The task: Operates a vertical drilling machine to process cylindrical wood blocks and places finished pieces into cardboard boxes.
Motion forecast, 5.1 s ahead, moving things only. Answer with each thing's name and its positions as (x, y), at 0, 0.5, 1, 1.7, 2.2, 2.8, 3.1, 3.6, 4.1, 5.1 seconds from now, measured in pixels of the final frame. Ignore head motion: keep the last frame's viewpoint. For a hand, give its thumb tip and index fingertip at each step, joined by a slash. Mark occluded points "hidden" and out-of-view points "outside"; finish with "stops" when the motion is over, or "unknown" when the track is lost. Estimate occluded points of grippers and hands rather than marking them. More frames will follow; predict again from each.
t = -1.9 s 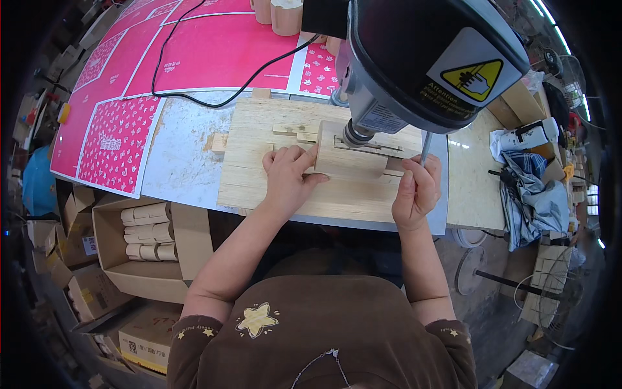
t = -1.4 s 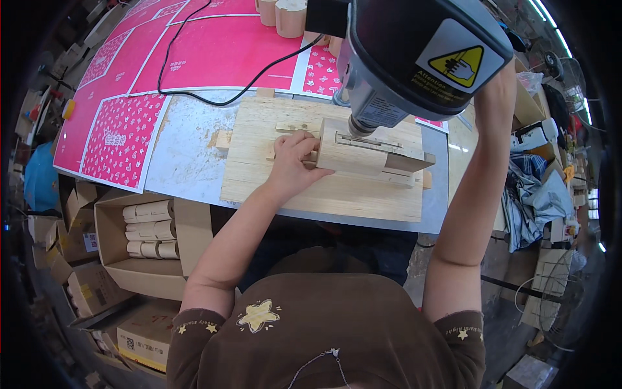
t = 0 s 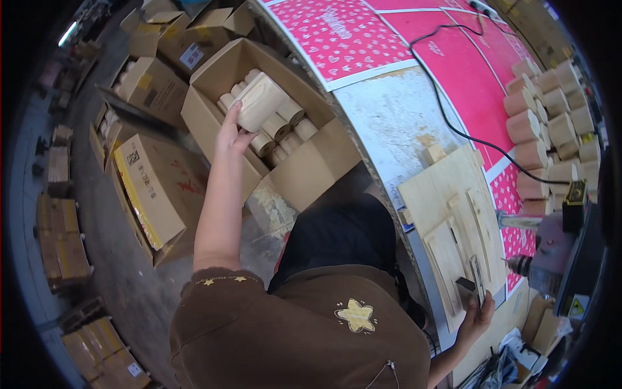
grooved cylindrical wood block: (260, 101) (305, 121) (307, 134) (307, 131) hidden hidden hidden hidden hidden hidden
grooved cylindrical wood block: hidden hidden hidden hidden hidden hidden hidden (536, 205) (516, 352) (449, 227)
sliding wooden jig with metal guide: (465, 279) (471, 287) (472, 294) (476, 293) (470, 274) (479, 289) (479, 289) (479, 289) (479, 289) (465, 277)
left hand: (239, 98)/(244, 101) (299, 118)/(302, 124) (311, 127)/(313, 130) (305, 130)/(299, 131) (286, 121)/(293, 125) (286, 96)/(286, 99) (270, 93)/(277, 94) (359, 130)/(362, 121) (458, 314)/(502, 257) (449, 214)/(452, 184)
right hand: (473, 301)/(484, 292) (477, 308)/(488, 299) (476, 317)/(489, 309) (480, 315)/(493, 308) (469, 301)/(484, 289) (541, 260)/(546, 256) (531, 196)/(543, 198) (530, 203)/(542, 215) (498, 373)/(526, 356) (473, 297)/(486, 291)

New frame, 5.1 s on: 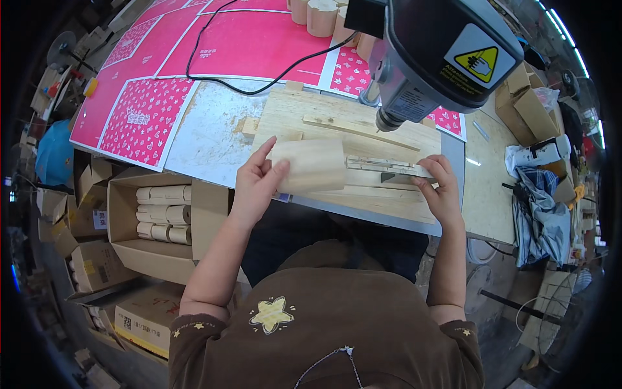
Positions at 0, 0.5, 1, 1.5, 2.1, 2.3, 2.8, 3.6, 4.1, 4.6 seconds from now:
grooved cylindrical wood block: (307, 165) (318, 172) (355, 142) (354, 144) (353, 144) (355, 144) (380, 148) (377, 149) (378, 148) (284, 161)
sliding wooden jig with metal guide: (385, 176) (383, 183) (396, 157) (397, 159) (396, 158) (397, 159) (421, 165) (418, 164) (419, 163) (374, 180)
drill press feed lever with red knob: hidden hidden hidden hidden (473, 132) (448, 141) (454, 142) (466, 143) hidden hidden
left hand: (288, 160)/(275, 135) (299, 143)/(292, 147) (336, 179)/(328, 138) (327, 169)/(327, 136) (326, 171)/(327, 138) (327, 170)/(330, 136) (349, 170)/(348, 149) (348, 172)/(347, 150) (351, 169)/(346, 146) (264, 142)/(262, 155)
right hand: (415, 181)/(420, 165) (410, 187)/(415, 170) (409, 162)/(417, 145) (447, 135)/(457, 109) (486, 147)/(479, 143) (433, 167)/(433, 158) (510, 48)/(511, 55) (463, 155)/(459, 153) (437, 136)/(445, 121) (403, 182)/(410, 167)

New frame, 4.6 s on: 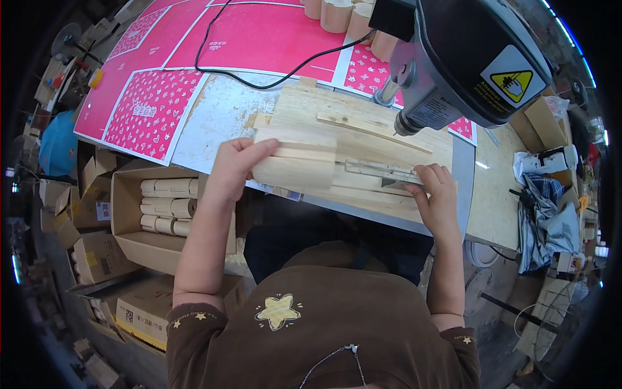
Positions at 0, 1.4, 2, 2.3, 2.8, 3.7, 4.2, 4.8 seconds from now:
grooved cylindrical wood block: (294, 160) (361, 144) (364, 143) (364, 143) (386, 150) (364, 147) (363, 143) (323, 157)
sliding wooden jig with metal guide: (385, 182) (406, 159) (408, 161) (408, 161) (427, 167) (408, 163) (411, 166) (404, 172)
drill press feed lever with red knob: hidden hidden (459, 152) (470, 156) (469, 122) (461, 61) (450, 57) hidden
left hand: (274, 141)/(272, 154) (337, 169)/(341, 137) (334, 168)/(338, 138) (335, 167)/(339, 138) (355, 172)/(357, 149) (346, 170)/(349, 151) (349, 160)/(349, 145) (306, 140)/(297, 157)
right hand: (414, 185)/(421, 170) (524, 82)/(529, 71) (449, 170)/(448, 159) (460, 173)/(456, 165) (532, 79)/(523, 75) (507, 43)/(503, 65) (407, 166)/(420, 147) (420, 179)/(428, 162)

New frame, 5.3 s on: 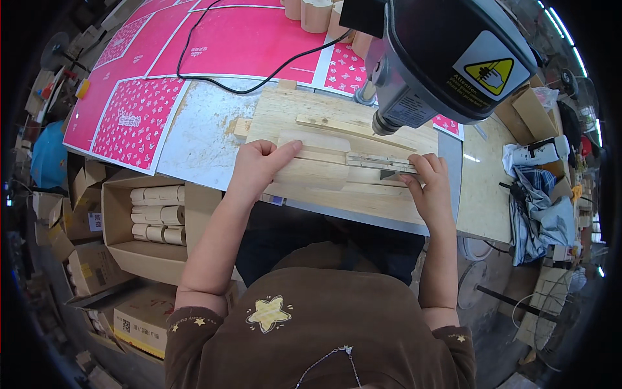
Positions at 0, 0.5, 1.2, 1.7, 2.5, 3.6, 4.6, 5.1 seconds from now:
grooved cylindrical wood block: (312, 161) (368, 151) (347, 142) (346, 142) (373, 146) (348, 137) (306, 166) (291, 163)
sliding wooden jig with metal guide: (383, 174) (408, 166) (395, 159) (392, 159) (416, 164) (375, 145) (383, 174) (382, 175)
drill press feed lever with red knob: hidden hidden hidden (458, 149) hidden (441, 34) hidden hidden
left hand: (299, 143)/(286, 161) (343, 188)/(333, 150) (318, 169)/(319, 140) (317, 169)/(318, 141) (342, 171)/(342, 143) (333, 157)/(336, 137) (288, 143)/(282, 162) (266, 148)/(270, 161)
right hand: (403, 176)/(410, 160) (407, 168)/(416, 149) (514, 56)/(504, 44) (446, 172)/(442, 163) (519, 73)/(516, 80) (485, 30)/(480, 32) (409, 179)/(419, 165) (409, 182)/(420, 166)

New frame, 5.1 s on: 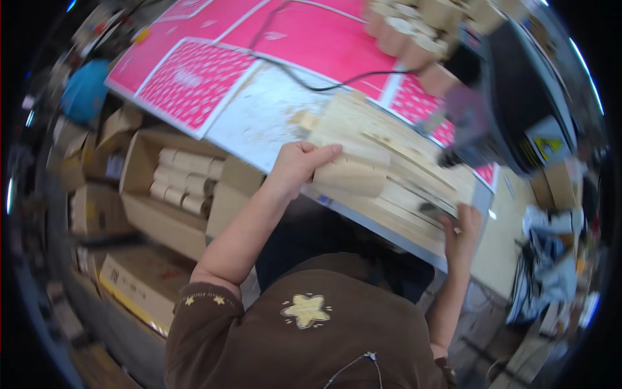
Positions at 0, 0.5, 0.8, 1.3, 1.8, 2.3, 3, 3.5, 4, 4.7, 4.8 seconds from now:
grooved cylindrical wood block: (352, 169) (161, 163) (176, 168) (222, 184) (233, 193) (199, 185) hidden hidden hidden hidden hidden
grooved cylindrical wood block: hidden hidden hidden hidden hidden hidden (484, 100) (501, 140) (437, 249) (363, 168) (365, 171)
sliding wooden jig with metal guide: (421, 205) (431, 207) (437, 205) (452, 213) (457, 215) (429, 209) (432, 209) (432, 209) (432, 209) (423, 211) (420, 212)
left hand: (334, 148)/(330, 161) (148, 181)/(158, 162) (173, 177)/(179, 174) (222, 179)/(228, 183) (232, 195)/(240, 200) (213, 194)/(217, 202) (190, 163)/(190, 165) (243, 146)/(241, 135) (415, 248)/(414, 180) (349, 161)/(336, 134) (353, 151)/(334, 136)
right hand: (443, 219)/(457, 206) (457, 217)/(469, 206) (463, 217)/(475, 203) (473, 227)/(487, 214) (474, 230)/(489, 217) (454, 231)/(468, 216) (475, 97)/(494, 92) (501, 131)/(515, 131) (424, 299)/(491, 227) (451, 224)/(460, 211) (449, 224)/(458, 211)

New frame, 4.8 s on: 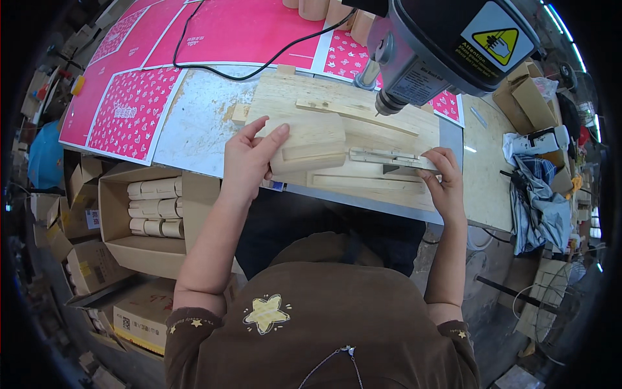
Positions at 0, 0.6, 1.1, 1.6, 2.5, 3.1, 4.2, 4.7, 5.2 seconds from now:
grooved cylindrical wood block: (307, 144) (347, 163) (354, 127) (353, 127) (351, 130) (371, 133) (360, 133) (297, 155) (344, 148)
sliding wooden jig with metal guide: (385, 168) (391, 173) (398, 142) (400, 145) (398, 147) (415, 149) (405, 148) (377, 170) (390, 164)
drill press feed lever with red knob: hidden hidden hidden hidden (470, 128) (481, 114) hidden hidden hidden
left hand: (284, 128)/(267, 119) (319, 127)/(316, 139) (332, 163)/(323, 120) (325, 154)/(326, 120) (322, 154)/(322, 130) (342, 157)/(342, 130) (332, 155)/(327, 132) (274, 132)/(268, 149) (327, 153)/(316, 148)
right hand: (420, 172)/(425, 156) (406, 173)/(411, 157) (409, 147)/(417, 128) (527, 52)/(520, 38) (471, 160)/(465, 148) (497, 130)/(487, 130) (421, 156)/(425, 141) (412, 176)/(415, 160) (411, 173)/(414, 156)

